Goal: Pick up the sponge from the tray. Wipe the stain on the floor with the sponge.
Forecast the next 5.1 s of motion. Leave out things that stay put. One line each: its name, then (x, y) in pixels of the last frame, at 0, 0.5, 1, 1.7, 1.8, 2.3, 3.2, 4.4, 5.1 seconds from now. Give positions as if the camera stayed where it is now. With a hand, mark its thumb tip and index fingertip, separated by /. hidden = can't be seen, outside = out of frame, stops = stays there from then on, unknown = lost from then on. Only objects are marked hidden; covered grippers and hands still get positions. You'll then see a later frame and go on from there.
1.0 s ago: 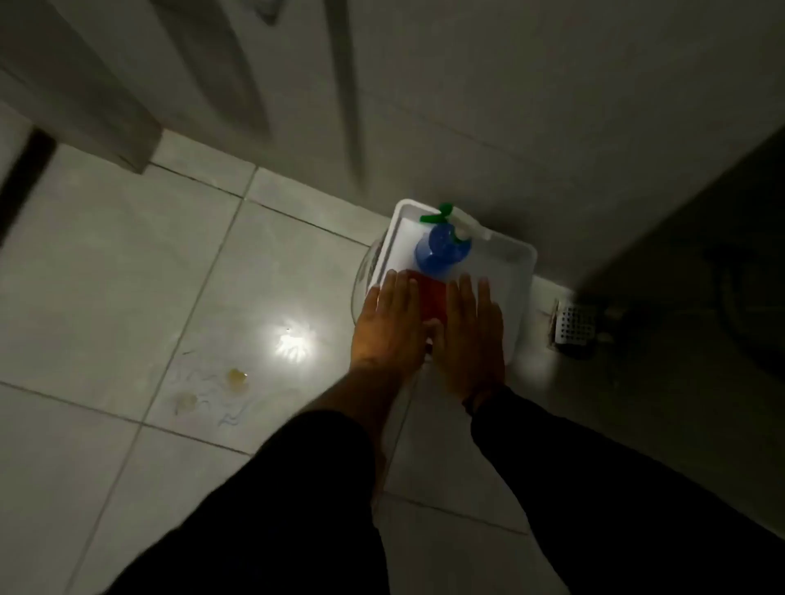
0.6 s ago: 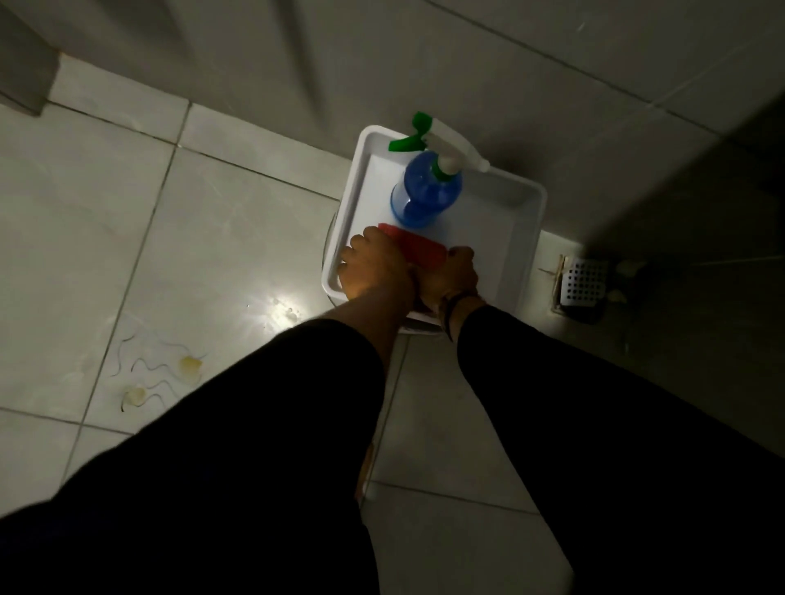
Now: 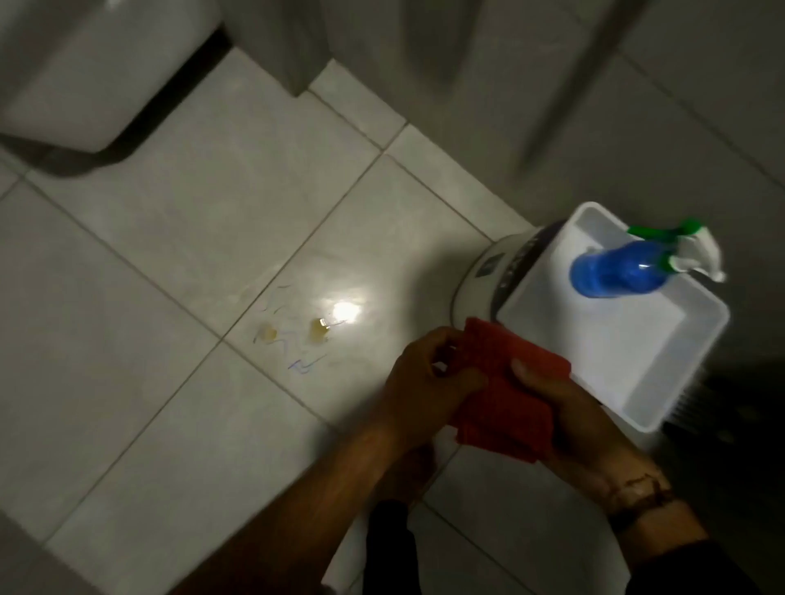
red sponge cloth: (509, 390) (342, 306) (279, 279) (240, 361) (297, 398) (311, 363) (297, 398) (266, 353) (306, 381)
left hand: (484, 370)/(481, 346) (241, 403)/(214, 387) (239, 387)/(211, 369) stops
right hand: (509, 361)/(484, 342) (333, 303)/(338, 284) (260, 287)/(275, 254) (251, 386)/(236, 359) (298, 413)/(279, 387) (306, 369)/(314, 336) (290, 417)/(288, 387) (266, 372)/(252, 348) (309, 398)/(303, 370)

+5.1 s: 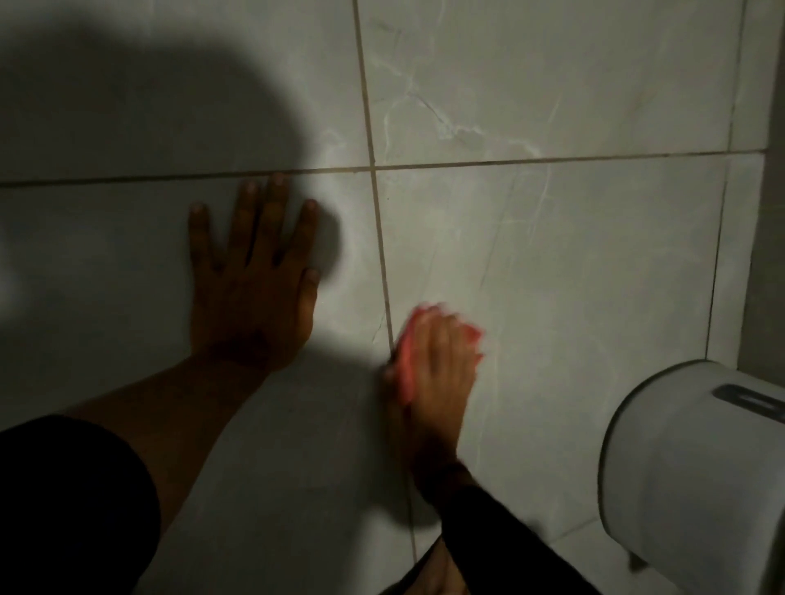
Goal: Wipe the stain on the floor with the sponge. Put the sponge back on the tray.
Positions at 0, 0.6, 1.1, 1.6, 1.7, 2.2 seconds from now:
red sponge cloth: (434, 355) (443, 324) outside outside outside outside
left hand: (305, 270)/(298, 200) (307, 270)/(299, 204) outside outside outside outside
right hand: (404, 376)/(431, 329) (403, 343)/(432, 294) outside outside outside outside

